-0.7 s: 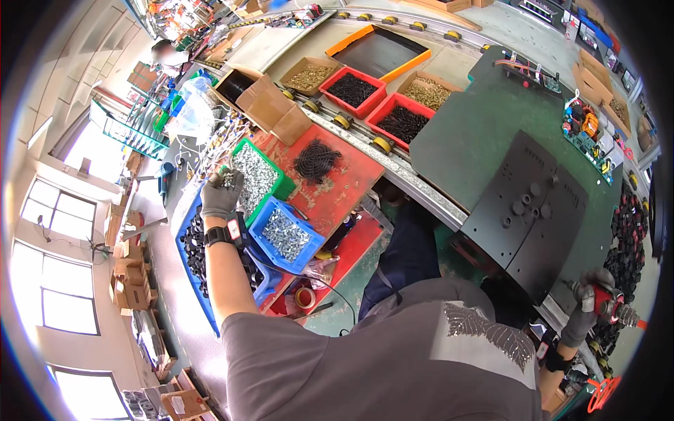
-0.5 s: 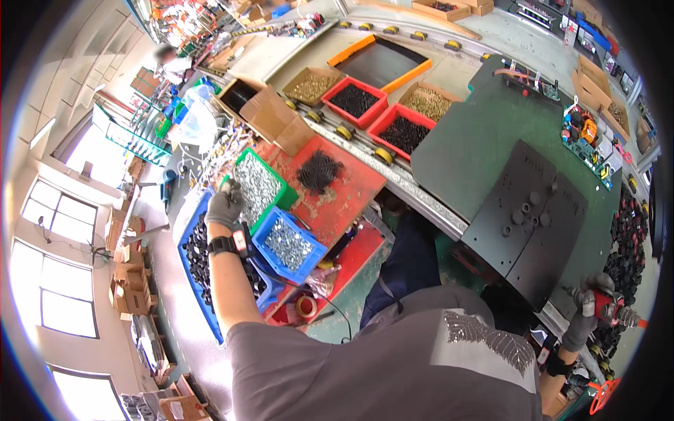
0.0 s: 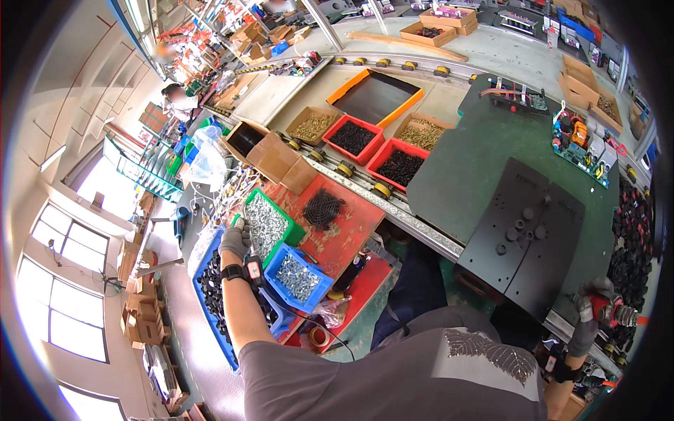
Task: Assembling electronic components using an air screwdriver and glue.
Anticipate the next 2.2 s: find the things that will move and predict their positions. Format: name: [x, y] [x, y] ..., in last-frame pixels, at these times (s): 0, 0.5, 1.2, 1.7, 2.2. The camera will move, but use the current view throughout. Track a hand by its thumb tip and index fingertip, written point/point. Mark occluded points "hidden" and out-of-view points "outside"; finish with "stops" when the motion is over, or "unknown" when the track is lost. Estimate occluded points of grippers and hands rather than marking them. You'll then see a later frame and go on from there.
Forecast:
red and silver air screwdriver: [605, 309] [615, 287] hidden [613, 348] [610, 350]
handful of small silver screws: [245, 234] [321, 252] [556, 282] [553, 283] hidden
left hand: [240, 217]/[245, 221] [375, 160]/[385, 163] [556, 274]/[556, 283] [552, 272]/[549, 284] [526, 229]/[523, 234]
right hand: [585, 302]/[598, 283] [600, 285]/[601, 258] [597, 349]/[613, 313] [579, 342]/[597, 314] [575, 349]/[592, 323]

